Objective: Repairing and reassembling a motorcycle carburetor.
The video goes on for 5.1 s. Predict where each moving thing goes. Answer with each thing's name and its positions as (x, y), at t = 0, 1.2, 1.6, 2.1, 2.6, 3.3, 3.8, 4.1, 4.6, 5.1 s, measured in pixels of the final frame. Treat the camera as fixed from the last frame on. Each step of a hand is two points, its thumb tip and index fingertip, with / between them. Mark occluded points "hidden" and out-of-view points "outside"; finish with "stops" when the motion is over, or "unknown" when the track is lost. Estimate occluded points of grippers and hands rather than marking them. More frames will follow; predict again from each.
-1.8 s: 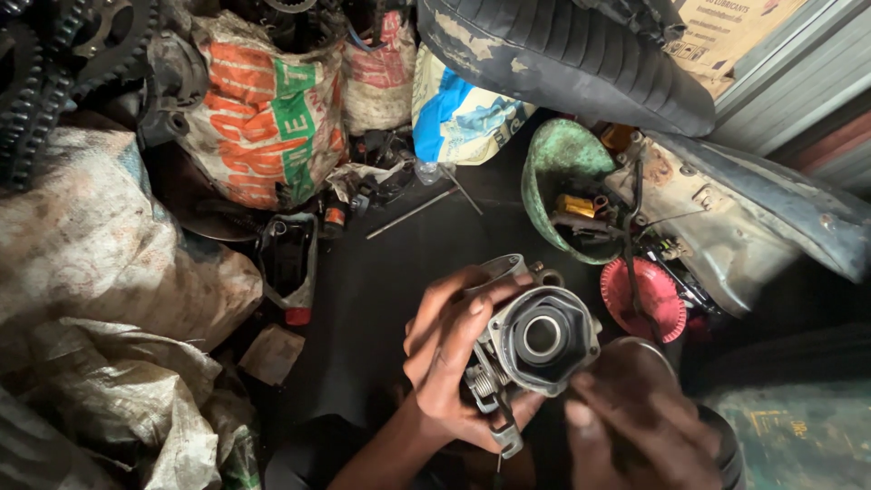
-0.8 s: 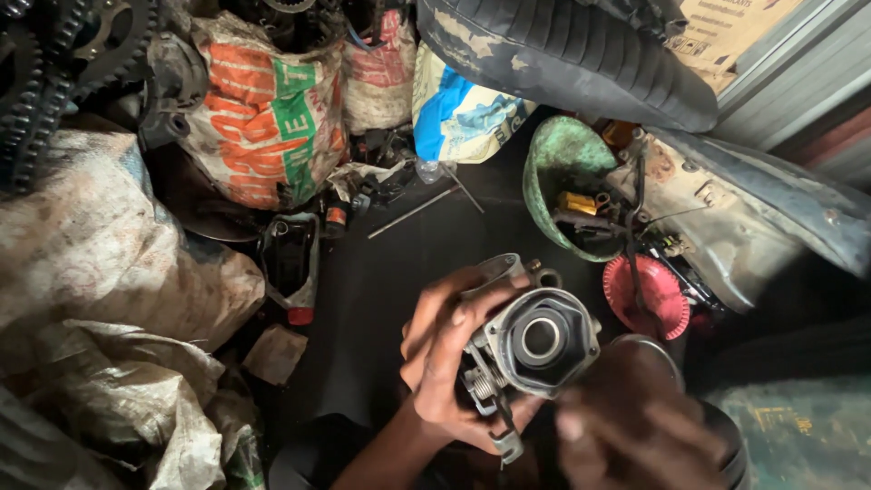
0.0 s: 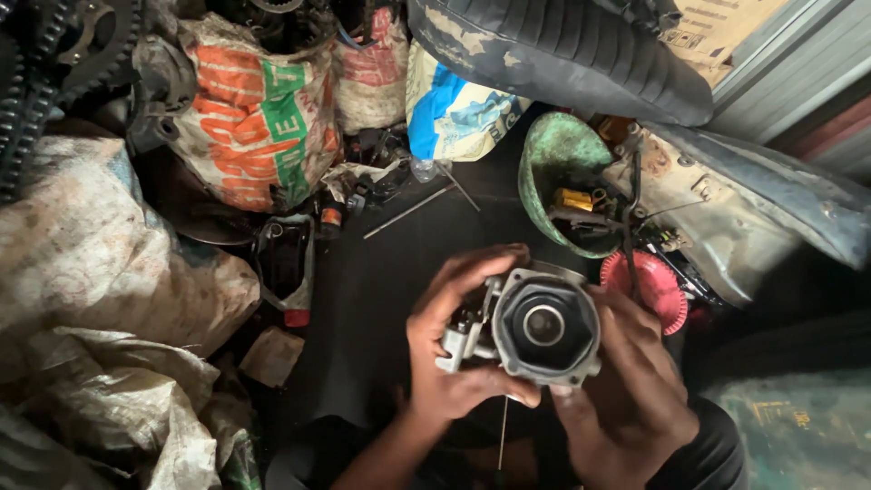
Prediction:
grey metal carburetor body: (533, 328) (544, 357) (523, 340) (513, 338) (516, 336) (516, 337) (527, 353) (521, 340) (512, 331) (522, 344)
left hand: (545, 403)/(505, 259) (569, 440)/(526, 300) (528, 425)/(514, 282) (507, 413)/(507, 276) (519, 413)/(509, 280) (528, 408)/(508, 284) (547, 420)/(524, 295) (540, 412)/(513, 287) (538, 402)/(494, 272) (518, 415)/(501, 277)
right hand: (558, 368)/(596, 296) (626, 362)/(606, 355) (602, 360)/(603, 350) (572, 364)/(589, 348) (563, 382)/(589, 362) (570, 387)/(601, 381) (584, 372)/(606, 365) (585, 358)/(607, 344) (583, 366)/(600, 362) (595, 368)/(616, 347)

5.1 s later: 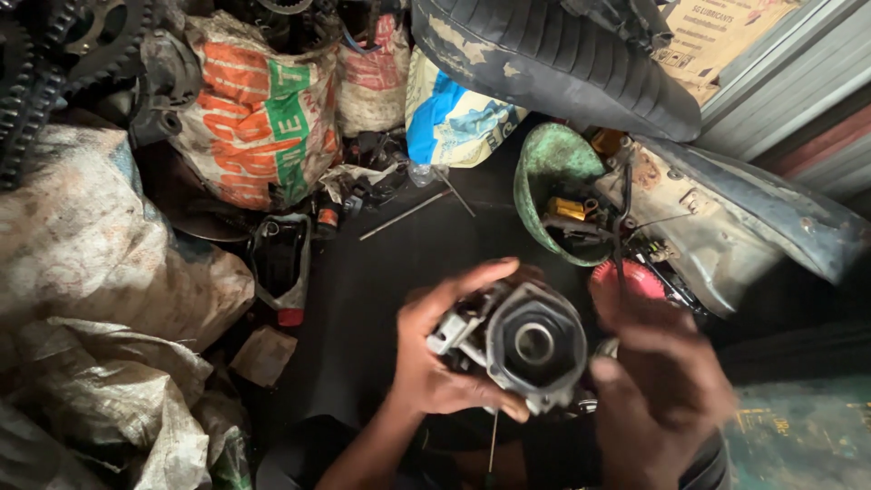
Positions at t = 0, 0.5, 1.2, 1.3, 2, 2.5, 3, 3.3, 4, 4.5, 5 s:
grey metal carburetor body: (521, 343) (546, 330) (542, 357) (542, 359) (539, 369) (533, 369) (538, 376) (541, 379) (541, 382) (539, 384) (546, 392)
left hand: (517, 413)/(502, 277) (511, 366)/(495, 279) (575, 420)/(521, 266) (576, 422)/(516, 266) (563, 401)/(505, 275) (564, 402)/(500, 273) (547, 387)/(506, 285) (545, 383)/(512, 290) (543, 382)/(513, 295) (541, 383)/(513, 300) (552, 399)/(525, 309)
right hand: (593, 367)/(614, 347) (584, 371)/(597, 313) (607, 368)/(605, 366) (619, 368)/(606, 367) (609, 389)/(606, 371) (605, 380)/(598, 374) (601, 380)/(594, 381) (605, 369)/(603, 383) (604, 370)/(606, 371) (597, 375)/(597, 384) (600, 376)/(600, 388)

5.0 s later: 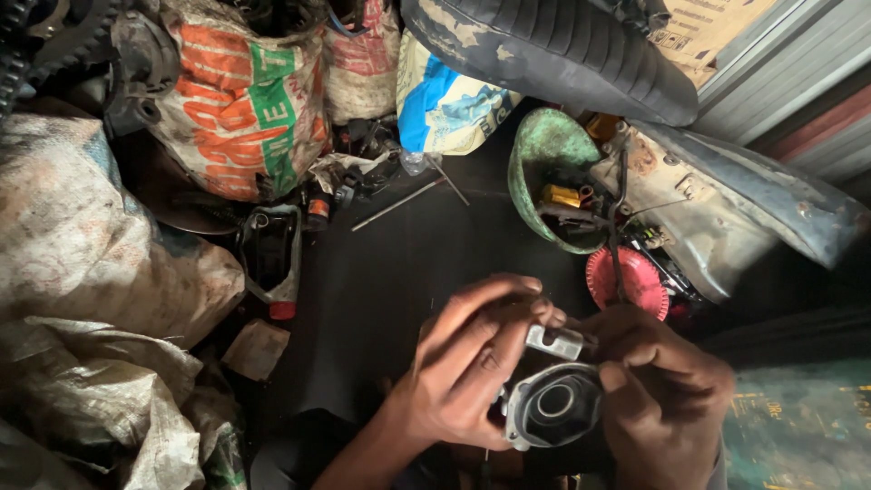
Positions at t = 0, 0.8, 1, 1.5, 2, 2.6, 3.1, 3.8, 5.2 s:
grey metal carburetor body: (551, 388) (537, 370) (535, 363) (540, 373) (547, 377) (541, 405) (551, 430) (580, 411) (587, 393)
left hand: (558, 396)/(532, 304) (554, 391)/(511, 278) (555, 393)/(507, 269) (551, 386)/(523, 294) (554, 390)/(534, 291) (549, 444)/(516, 309) outside/(540, 346) (564, 396)/(583, 341) (569, 376)/(588, 329)
right hand: (606, 371)/(606, 383) (607, 367)/(605, 365) (601, 376)/(592, 368) (587, 357)/(596, 376) (596, 359)/(607, 379) (598, 423)/(595, 404) (604, 465)/(607, 421) (601, 391)/(604, 347) (581, 401)/(610, 329)

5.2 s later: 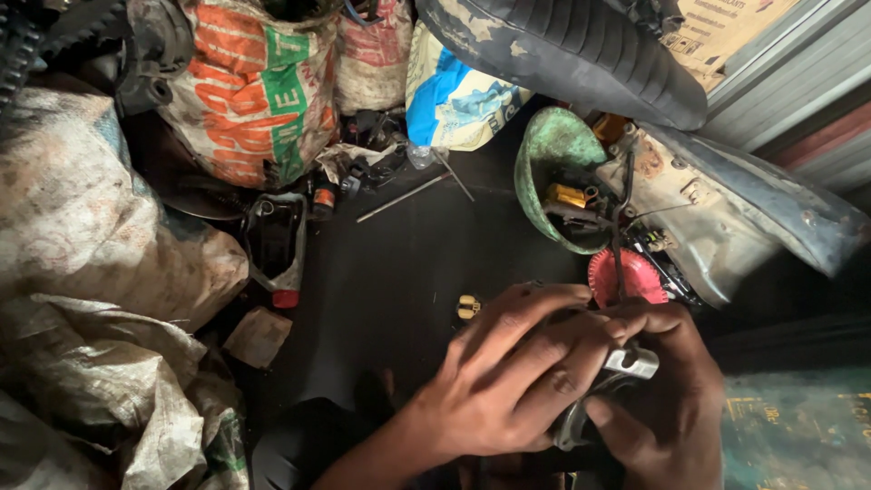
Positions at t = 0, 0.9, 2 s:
grey metal carburetor body: (599, 392) (581, 384) (571, 407)
left hand: (582, 375)/(605, 327) (583, 385)/(577, 303) (580, 434)/(548, 320)
right hand: (591, 400)/(623, 329) (634, 381)/(608, 331) (638, 419)/(620, 363)

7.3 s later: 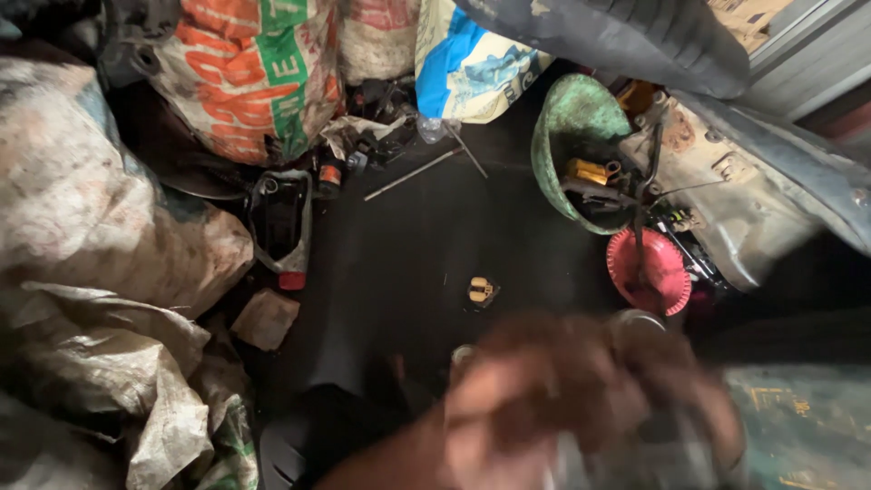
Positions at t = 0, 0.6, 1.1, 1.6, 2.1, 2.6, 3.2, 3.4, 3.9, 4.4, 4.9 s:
grey metal carburetor body: (629, 460) (470, 271) (458, 291) (437, 267) (444, 275) (446, 266) (456, 270) (458, 272) (451, 270) (456, 278) (462, 276)
left hand: outside/(578, 395) (483, 298)/(447, 244) (440, 312)/(440, 280) (389, 259)/(428, 255) (422, 275)/(425, 250) (414, 261)/(435, 248) (422, 258)/(440, 236) (430, 260)/(437, 233) (436, 262)/(425, 234) (474, 293)/(440, 261) (483, 301)/(423, 246)
right hand: outside/(602, 435) (457, 322)/(492, 251) (474, 328)/(478, 266) (459, 308)/(463, 255) (469, 298)/(471, 257) (461, 302)/(471, 262) (488, 289)/(490, 254) (490, 286)/(490, 254) (485, 292)/(495, 252) (476, 286)/(476, 272) (491, 293)/(497, 273)

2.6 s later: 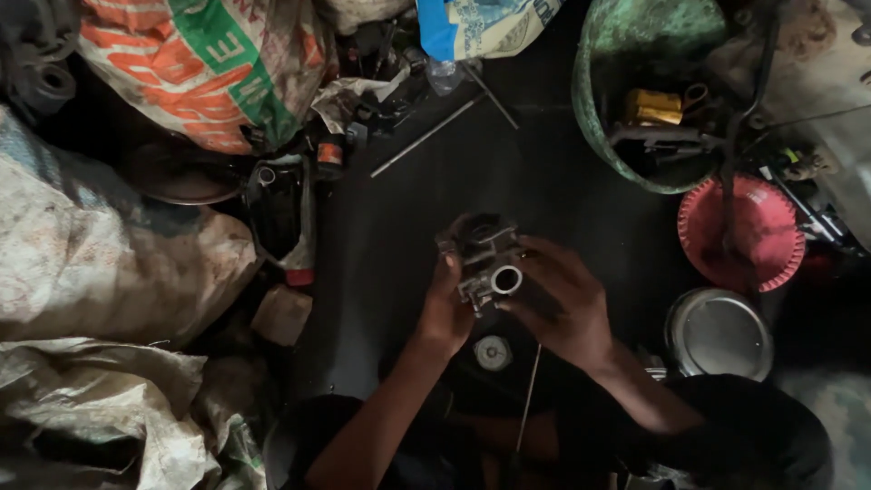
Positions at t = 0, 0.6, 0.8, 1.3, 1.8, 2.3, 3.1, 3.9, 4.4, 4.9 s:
grey metal carburetor body: (485, 259) (496, 267) (498, 269) (488, 267) (497, 272) (504, 270) (491, 279) (497, 285) (514, 299) (517, 305)
left hand: (445, 255)/(474, 229) (452, 258)/(478, 218) (461, 261)/(474, 216) (468, 264)/(458, 220) (518, 292)/(475, 257) (528, 309)/(452, 244) (522, 318)/(486, 247) (529, 327)/(497, 247) (540, 344)/(509, 262) (540, 343)/(509, 271)
right hand: (502, 304)/(512, 259) (535, 291)/(537, 248) (537, 287)/(536, 248) (530, 296)/(543, 247) (523, 278)/(522, 260) (541, 283)/(549, 259) (530, 294)/(526, 252) (547, 293)/(551, 252) (562, 290)/(559, 242) (566, 296)/(554, 268)

